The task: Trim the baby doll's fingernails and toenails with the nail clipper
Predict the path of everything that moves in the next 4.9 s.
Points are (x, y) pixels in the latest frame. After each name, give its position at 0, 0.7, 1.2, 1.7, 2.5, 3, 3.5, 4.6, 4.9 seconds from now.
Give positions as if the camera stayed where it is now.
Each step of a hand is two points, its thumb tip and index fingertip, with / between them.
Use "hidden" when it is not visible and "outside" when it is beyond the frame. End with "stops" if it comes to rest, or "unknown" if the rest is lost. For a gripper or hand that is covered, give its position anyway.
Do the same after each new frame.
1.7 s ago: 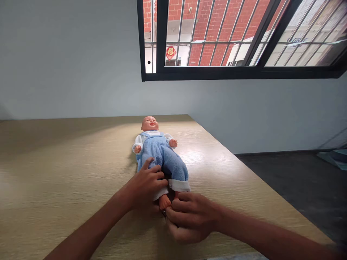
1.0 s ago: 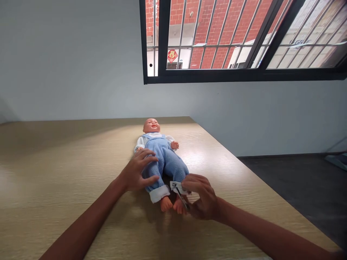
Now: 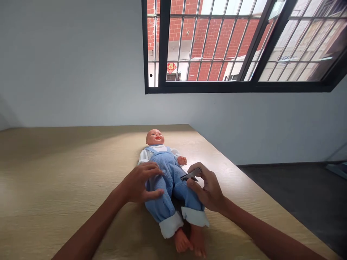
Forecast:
metal nail clipper: (190, 175) (151, 155) (155, 162) (154, 164) (153, 166) (153, 160) (153, 164) (153, 161) (153, 160)
left hand: (164, 192)/(165, 176) (152, 167)/(149, 165) (151, 167)/(149, 167) (152, 167)/(150, 166) (151, 168)/(151, 166) (151, 168)/(149, 167) (151, 167)/(151, 167) (149, 167)/(149, 168) (148, 169)/(148, 170)
right hand: (187, 176)/(190, 175) (149, 162)/(151, 159) (151, 168)/(148, 163) (149, 170)/(147, 165) (149, 171)/(148, 167) (149, 167)/(148, 162) (149, 169)/(151, 168) (151, 166)/(150, 162) (150, 165)/(151, 162)

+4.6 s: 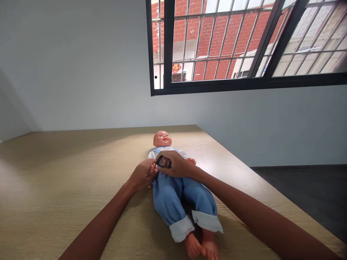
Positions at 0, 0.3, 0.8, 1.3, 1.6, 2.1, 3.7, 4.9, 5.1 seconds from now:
metal nail clipper: (162, 162) (161, 161) (160, 165) (160, 167) (161, 167) (161, 169) (158, 174) (156, 165) (156, 165)
left hand: (158, 168)/(158, 169) (157, 169)/(156, 170) (157, 170)/(158, 168) (159, 170)/(157, 170) (158, 168)/(158, 166) (159, 167)/(157, 167) (155, 171)/(158, 156) (157, 165)/(158, 159) (157, 164)/(158, 160)
right hand: (159, 167)/(158, 163) (158, 166)/(159, 162) (158, 172)/(157, 167) (158, 173)/(157, 169) (159, 173)/(154, 168) (157, 173)/(154, 169) (159, 174)/(155, 177) (157, 170)/(162, 164) (157, 169)/(163, 165)

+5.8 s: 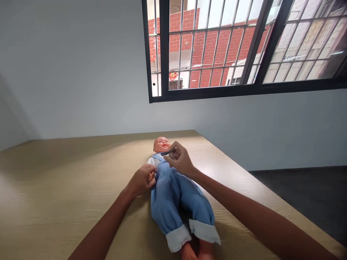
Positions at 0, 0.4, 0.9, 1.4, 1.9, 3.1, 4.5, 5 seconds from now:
metal nail clipper: (168, 153) (204, 152) (194, 166) (194, 163) (196, 167) (196, 169) (196, 174) (195, 176)
left hand: (153, 179)/(157, 175) (152, 180)/(156, 177) (152, 179)/(161, 164) stops
right hand: (163, 154)/(170, 151) (201, 148)/(206, 151) (191, 168)/(190, 166) (192, 164)/(195, 162) (192, 172)/(194, 168) (193, 170)/(194, 168) (195, 174)/(194, 174) (194, 175)/(194, 173)

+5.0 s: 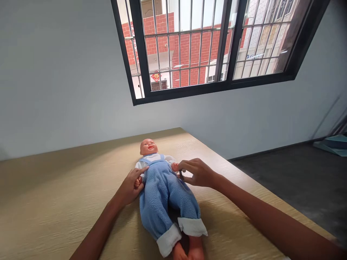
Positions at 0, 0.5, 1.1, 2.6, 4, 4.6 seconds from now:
metal nail clipper: (181, 174) (180, 175) (181, 175) (179, 182) (184, 187) (181, 191)
left hand: (142, 183)/(149, 166) (142, 183)/(149, 167) (141, 183)/(149, 167) (164, 203)/(171, 207) (175, 201)/(177, 210) (174, 201)/(174, 209)
right hand: (179, 173)/(179, 171) (179, 174)/(176, 174) (180, 175)/(176, 173) (180, 190)/(179, 181) (181, 199)/(183, 192) (180, 203)/(179, 195)

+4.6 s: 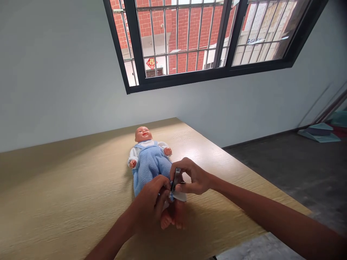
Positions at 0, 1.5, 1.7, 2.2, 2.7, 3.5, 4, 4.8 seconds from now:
left hand: (169, 189)/(169, 196) (167, 194)/(169, 184) (166, 194)/(169, 185) (169, 193)/(172, 181) (167, 193)/(173, 188) (171, 190)/(177, 183) (170, 191)/(175, 186) (168, 191)/(175, 187)
right hand: (174, 191)/(174, 183) (176, 190)/(175, 182) (176, 191)/(176, 182) (173, 186)/(175, 181) (173, 184)/(175, 180) (171, 175)/(177, 179) (170, 177)/(177, 179) (171, 169)/(178, 175)

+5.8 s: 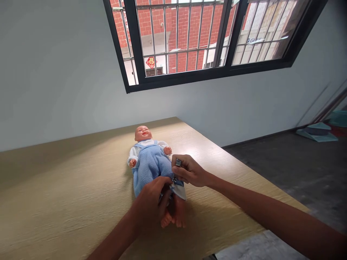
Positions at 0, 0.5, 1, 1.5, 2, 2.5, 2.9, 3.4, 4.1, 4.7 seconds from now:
metal nail clipper: (176, 171) (173, 171) (172, 171) (171, 172) (172, 172) (171, 172) (172, 172) (172, 172) (170, 173) (172, 217)
left hand: (169, 188)/(174, 188) (166, 187)/(168, 181) (163, 183)/(167, 183) (160, 181)/(163, 185) (127, 162)/(134, 171) (122, 163)/(123, 166) (121, 165)/(122, 167) (110, 164)/(106, 169) (111, 161)/(108, 163) (116, 155)/(114, 155)
right hand: (171, 169)/(177, 172) (172, 163)/(173, 169) (170, 169)/(168, 171) (170, 165)/(169, 170) (170, 166)/(168, 170) (169, 167)/(169, 170) (169, 167)/(169, 171) (169, 169)/(168, 171) (166, 173)/(167, 173) (185, 226)/(174, 215)

